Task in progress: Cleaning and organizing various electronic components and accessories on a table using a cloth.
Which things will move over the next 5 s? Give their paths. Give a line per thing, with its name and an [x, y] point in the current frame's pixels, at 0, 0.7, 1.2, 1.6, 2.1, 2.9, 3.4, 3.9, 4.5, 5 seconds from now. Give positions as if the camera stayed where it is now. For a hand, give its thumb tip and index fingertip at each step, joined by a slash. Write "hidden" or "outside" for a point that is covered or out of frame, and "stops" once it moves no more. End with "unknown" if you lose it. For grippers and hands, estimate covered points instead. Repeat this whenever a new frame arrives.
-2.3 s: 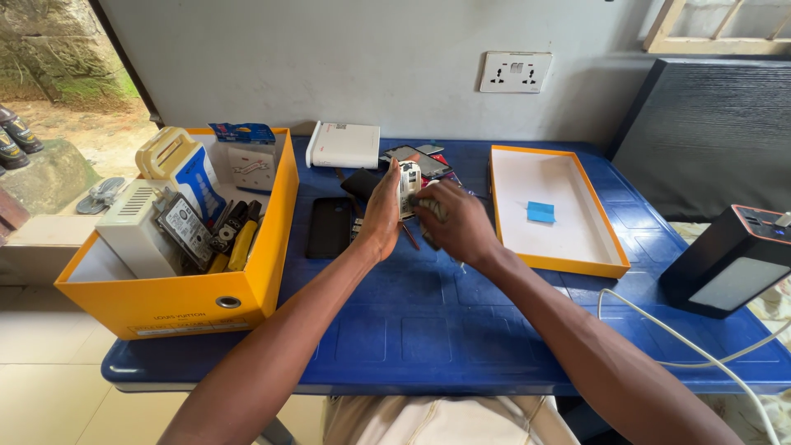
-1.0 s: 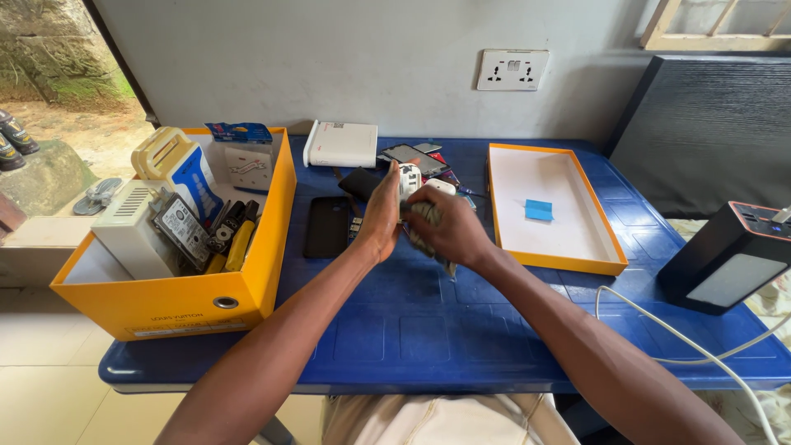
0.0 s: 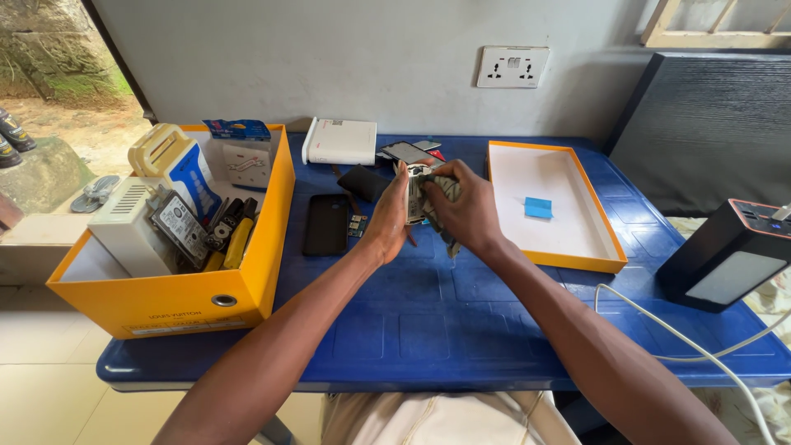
white opened phone body: [417, 194] [403, 195] [398, 188] [402, 199] [405, 210] [405, 209] [402, 204] [407, 209] [406, 209] [407, 220]
gray-green patterned cloth: [442, 210] [431, 228] [423, 228] [427, 224] [440, 213] stops
left hand: [401, 165]/[433, 162] [390, 164]/[421, 159] [378, 159]/[413, 171] [391, 162]/[419, 184] [406, 166]/[417, 197] [408, 170]/[427, 183] [395, 160]/[433, 173] [403, 171]/[418, 202] [397, 168]/[419, 205] [403, 165]/[416, 209]
right hand: [424, 187]/[434, 173] [414, 225]/[409, 209] [403, 221]/[403, 203] [416, 202]/[412, 186] [425, 196]/[418, 186] [425, 191]/[421, 179] [417, 199]/[416, 189] [418, 200]/[418, 185] [422, 196]/[420, 185] [424, 196]/[422, 183]

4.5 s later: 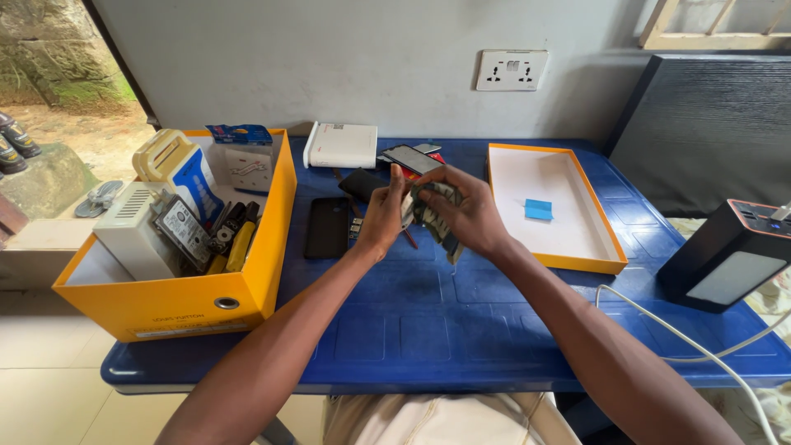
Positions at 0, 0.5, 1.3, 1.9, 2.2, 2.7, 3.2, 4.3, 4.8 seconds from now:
white opened phone body: [407, 210] [407, 221] [405, 208] [390, 199] [407, 217] [396, 198] [392, 197] [406, 179] [398, 171]
gray-green patterned cloth: [438, 218] [437, 217] [444, 218] [426, 235] [445, 221] [426, 235] [423, 235] [439, 216] [429, 225]
left hand: [398, 170]/[419, 207] [403, 166]/[417, 210] [406, 158]/[421, 187] [384, 158]/[396, 178] [415, 176]/[424, 195] [388, 158]/[401, 180] [380, 157]/[396, 177] [397, 164]/[406, 167] [386, 158]/[392, 158]
right hand: [422, 197]/[420, 186] [424, 197]/[422, 184] [430, 192]/[431, 184] [412, 216]/[417, 206] [427, 189]/[432, 183] [412, 214]/[421, 205] [410, 211]/[419, 202] [436, 181]/[448, 175] [420, 195]/[431, 186]

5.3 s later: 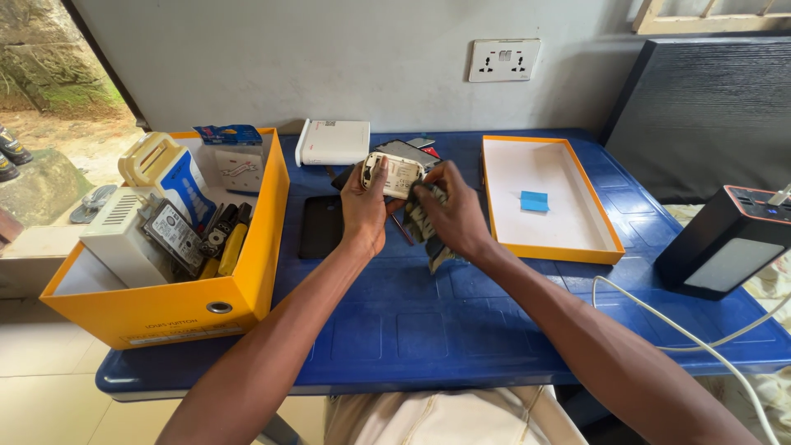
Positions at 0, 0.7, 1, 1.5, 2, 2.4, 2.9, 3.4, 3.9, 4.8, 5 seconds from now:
white opened phone body: [393, 176] [396, 180] [402, 185] [413, 186] [400, 190] [405, 190] [419, 210] [414, 209] [410, 199] stops
gray-green patterned cloth: [425, 222] [435, 209] [421, 220] [431, 208] [426, 215] [430, 219] [436, 206] [431, 207] [430, 217] stops
left hand: [384, 161]/[388, 160] [392, 163]/[398, 148] [387, 164]/[419, 156] [403, 169]/[430, 165] [383, 163]/[412, 166] [390, 163]/[415, 165] [411, 173]/[429, 177] [406, 172]/[426, 178] [403, 169]/[416, 181] [410, 171]/[419, 177] [412, 173]/[422, 181]
right hand: [418, 191]/[430, 185] [423, 183]/[434, 175] [406, 210]/[413, 196] [424, 184]/[433, 174] [412, 217]/[413, 204] [419, 219]/[415, 207] [425, 191]/[429, 183] [419, 193]/[423, 182] [423, 211]/[420, 200] [418, 217]/[418, 207] [426, 213]/[422, 206]

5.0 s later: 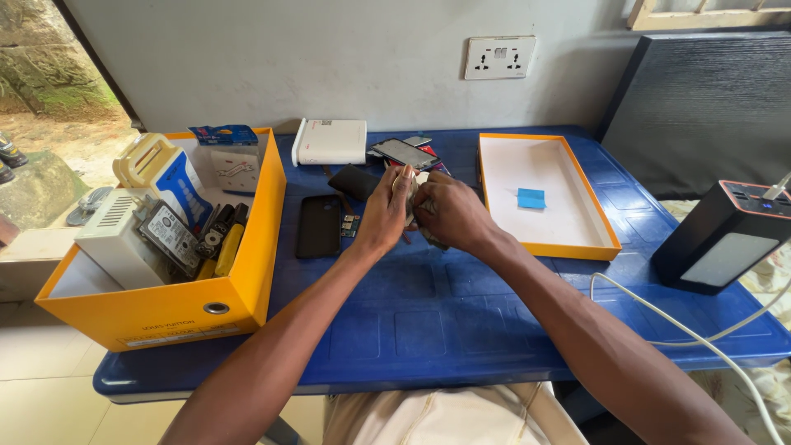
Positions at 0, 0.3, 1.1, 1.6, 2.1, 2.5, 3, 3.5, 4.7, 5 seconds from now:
white opened phone body: [410, 198] [408, 189] [408, 197] [404, 198] [401, 199] [400, 199] [404, 198] [406, 201] [403, 196] [394, 185]
gray-green patterned cloth: [426, 215] [427, 234] [438, 217] [428, 211] [425, 215] [425, 210] [426, 215] [424, 212] [424, 217] [421, 220]
left hand: [406, 170]/[417, 178] [404, 169]/[413, 176] [404, 167]/[410, 178] [393, 159]/[412, 171] [388, 157]/[407, 172] [385, 155]/[411, 173] [388, 164]/[416, 192] [398, 171]/[427, 202] [388, 167]/[404, 167] [382, 153]/[417, 169]
right hand: [421, 210]/[418, 203] [409, 220]/[408, 209] [423, 205]/[424, 197] [419, 205]/[416, 195] [415, 211]/[415, 198] [415, 206]/[413, 193] [417, 204]/[417, 190] [411, 196]/[415, 184] [410, 199]/[412, 187] [404, 215]/[403, 201]

